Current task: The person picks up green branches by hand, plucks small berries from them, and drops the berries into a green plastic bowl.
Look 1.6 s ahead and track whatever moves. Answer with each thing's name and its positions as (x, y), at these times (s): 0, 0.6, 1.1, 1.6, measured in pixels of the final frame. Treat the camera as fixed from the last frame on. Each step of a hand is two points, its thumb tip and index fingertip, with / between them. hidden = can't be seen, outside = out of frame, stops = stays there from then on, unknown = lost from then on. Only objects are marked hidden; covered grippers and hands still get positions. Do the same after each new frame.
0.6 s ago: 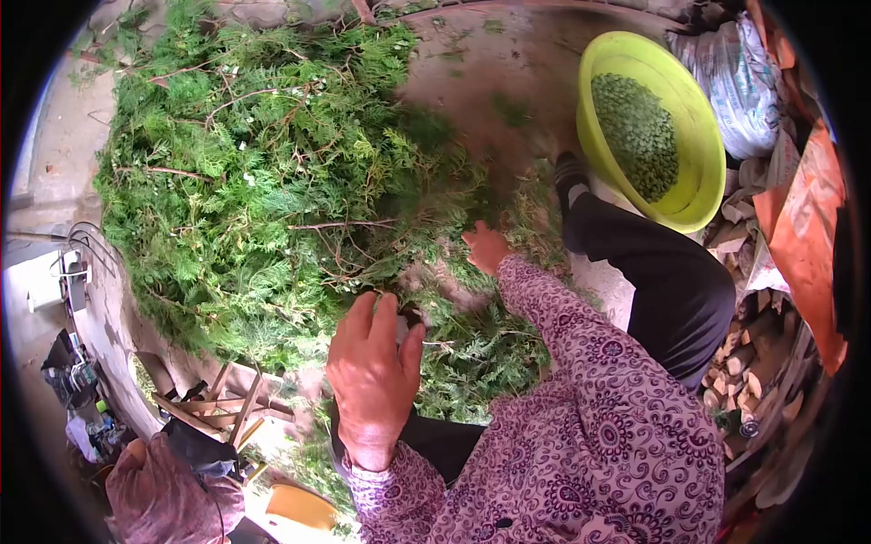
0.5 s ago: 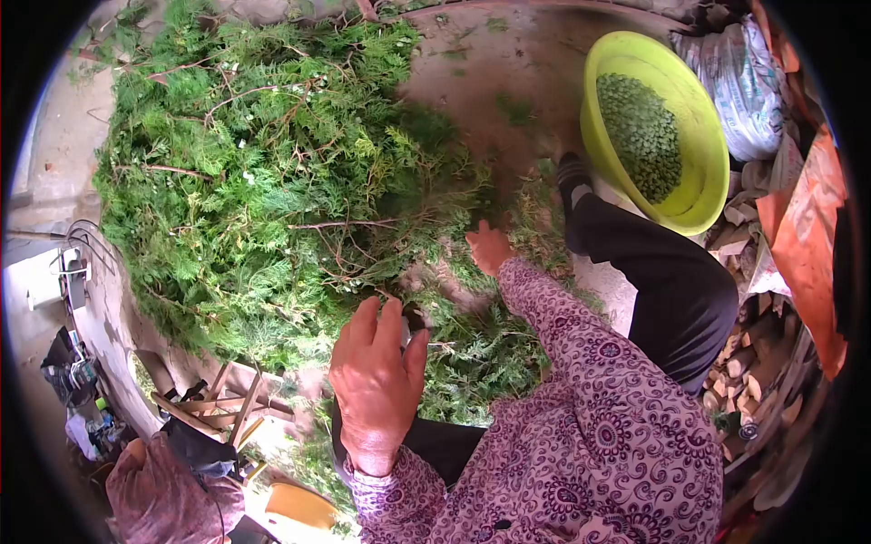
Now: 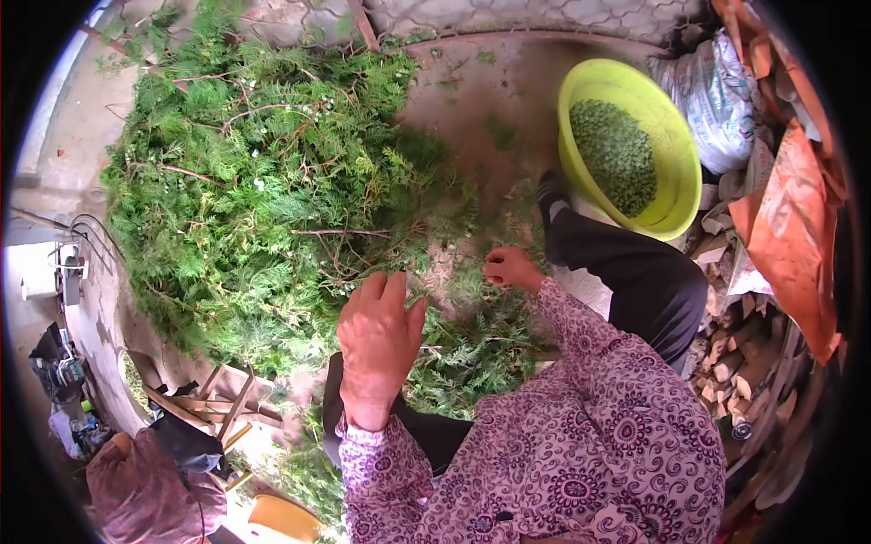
small green sprig with berries: (471, 282) (474, 264) (464, 244) (459, 245)
left hand: (418, 304)/(402, 284) (463, 249)/(461, 230) (430, 218)/(460, 207) (435, 220)/(451, 208)
right hand: (484, 269)/(486, 269) (495, 263)/(486, 255) (489, 255)/(460, 212) (489, 260)/(454, 197)

